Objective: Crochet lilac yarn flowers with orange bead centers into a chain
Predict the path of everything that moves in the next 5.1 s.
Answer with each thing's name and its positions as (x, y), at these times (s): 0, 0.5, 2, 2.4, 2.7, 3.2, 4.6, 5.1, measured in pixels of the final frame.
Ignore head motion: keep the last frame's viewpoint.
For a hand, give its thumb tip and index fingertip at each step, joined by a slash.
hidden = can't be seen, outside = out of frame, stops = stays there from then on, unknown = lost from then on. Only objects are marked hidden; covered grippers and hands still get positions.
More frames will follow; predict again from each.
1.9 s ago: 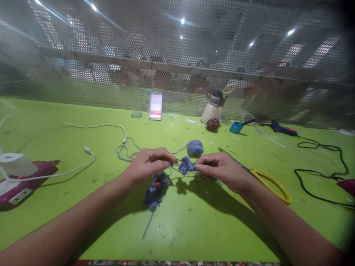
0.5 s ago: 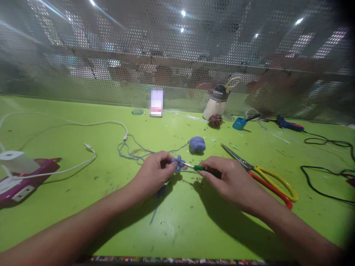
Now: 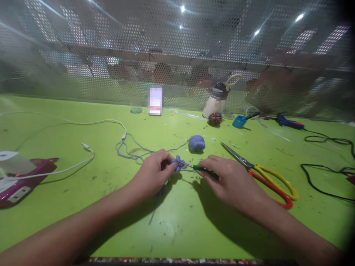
small lilac crochet flower: (179, 164) (179, 165) (177, 160) (177, 158) (177, 158) (179, 160) (155, 125) (182, 152)
green-handled crochet hook: (197, 168) (199, 169) (301, 119) (192, 167) (197, 163) (198, 168) (193, 162) (191, 145)
left hand: (179, 162)/(176, 168) (179, 162)/(178, 169) (179, 162)/(175, 164) (178, 163)/(175, 163) (179, 162)/(175, 163) (179, 163)/(177, 164) (152, 132)/(151, 129) (181, 156)/(182, 157)
right hand: (202, 171)/(199, 175) (205, 172)/(201, 176) (285, 124)/(283, 125) (179, 175)/(179, 174) (183, 167)/(191, 176) (186, 172)/(184, 179) (179, 170)/(182, 165) (174, 161)/(179, 158)

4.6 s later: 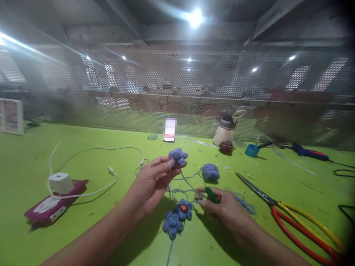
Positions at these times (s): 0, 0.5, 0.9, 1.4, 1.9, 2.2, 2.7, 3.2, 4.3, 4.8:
small lilac crochet flower: (178, 157) (201, 182) (198, 182) (192, 175) (196, 181) (197, 185) (199, 188) (201, 187) (195, 190) (191, 177)
green-handled crochet hook: (210, 193) (209, 176) (211, 180) (215, 181) (207, 185) (208, 184) (208, 186) (208, 184) (209, 188) (231, 169)
left hand: (176, 163)/(175, 160) (201, 186)/(201, 187) (199, 191)/(196, 186) (193, 182)/(190, 179) (199, 190)/(195, 179) (200, 194)/(198, 184) (198, 186)/(197, 189) (200, 190)/(197, 189) (191, 193)/(191, 187) (188, 184)/(186, 180)
right hand: (197, 200)/(199, 195) (195, 191)/(198, 188) (199, 187)/(205, 189) (202, 188)/(210, 191) (196, 199)/(197, 192) (198, 198)/(200, 195) (200, 200)/(201, 197) (201, 199)/(200, 198) (207, 196)/(208, 203) (216, 171)/(219, 173)

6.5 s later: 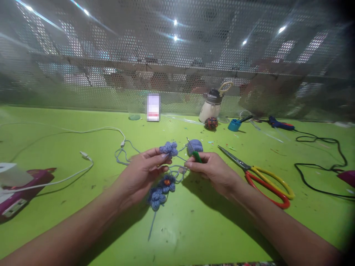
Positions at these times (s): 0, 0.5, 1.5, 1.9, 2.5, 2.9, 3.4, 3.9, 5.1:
small lilac crochet flower: (169, 149) (174, 154) stops
green-handled crochet hook: (196, 156) (196, 155) (192, 160) (192, 160) (192, 161) (192, 161) (192, 161) stops
left hand: (169, 157)/(171, 152) (175, 160)/(177, 157) (176, 161)/(176, 159) (175, 161)/(175, 158) stops
right hand: (183, 165)/(189, 168) (181, 163)/(179, 155) (175, 170)/(183, 168) (175, 170)/(182, 169) (174, 170)/(182, 169) (175, 171)/(182, 170) (175, 171)/(182, 170) (175, 172)/(183, 172) (174, 173)/(182, 174)

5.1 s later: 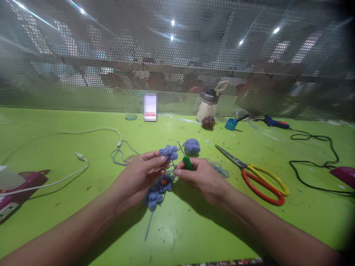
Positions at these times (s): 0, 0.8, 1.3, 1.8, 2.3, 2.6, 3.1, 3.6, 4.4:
small lilac crochet flower: (169, 153) (168, 152) (170, 141) (166, 126) (161, 129) (154, 121) (158, 112) (155, 121) (162, 136)
green-handled crochet hook: (187, 163) (189, 160) (196, 153) (164, 196) (163, 251) (172, 228) (183, 144) (195, 124) (197, 145)
pair of lilac crochet flowers with orange bead: (159, 192) (159, 192) (159, 192) (153, 196) (162, 211) (158, 217) (160, 219) stops
left hand: (169, 159)/(169, 157) (171, 157)/(169, 154) (170, 147)/(169, 145) (164, 130)/(166, 127) (160, 132)/(161, 130) (155, 126)/(156, 124) (160, 118)/(158, 116) (155, 126)/(157, 121) (163, 141)/(163, 137)
right hand: (170, 172)/(178, 173) (172, 170)/(179, 171) (181, 161)/(184, 161) (158, 198)/(154, 181) (171, 238)/(165, 239) (164, 231)/(160, 231) (165, 151)/(166, 138) (177, 131)/(187, 135) (183, 154)/(187, 158)

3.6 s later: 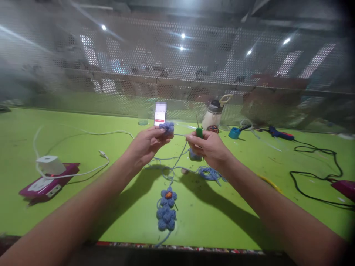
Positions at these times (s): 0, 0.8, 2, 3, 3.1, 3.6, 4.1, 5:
small lilac crochet flower: (167, 129) (172, 140) (174, 144) stops
green-handled crochet hook: (199, 133) (201, 150) (206, 147) (214, 139) (202, 148) (194, 156) (192, 156) (192, 159)
left hand: (167, 132)/(169, 129) (172, 145)/(173, 142) (173, 148)/(174, 145) stops
right hand: (185, 137)/(192, 141) (188, 156)/(191, 160) (191, 147)/(194, 150) (195, 141)/(197, 146) (186, 151)/(190, 159) (179, 161)/(183, 169) stops

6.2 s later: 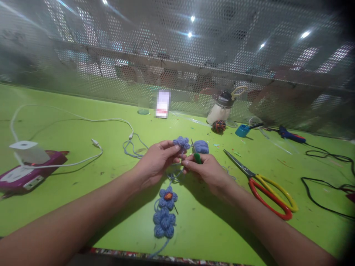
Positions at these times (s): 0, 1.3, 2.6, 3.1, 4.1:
small lilac crochet flower: (181, 144) (185, 147) (179, 147) (182, 154) (184, 154)
green-handled crochet hook: (197, 157) (209, 152) (210, 154) (203, 154) (201, 153)
left hand: (181, 148)/(183, 147) (187, 155)/(185, 148) (181, 147)/(182, 145) (187, 153)/(187, 150) (188, 156)/(186, 148)
right hand: (179, 161)/(184, 168) (189, 152)/(192, 155) (195, 155)/(195, 161) (186, 156)/(186, 156) (186, 156)/(189, 159)

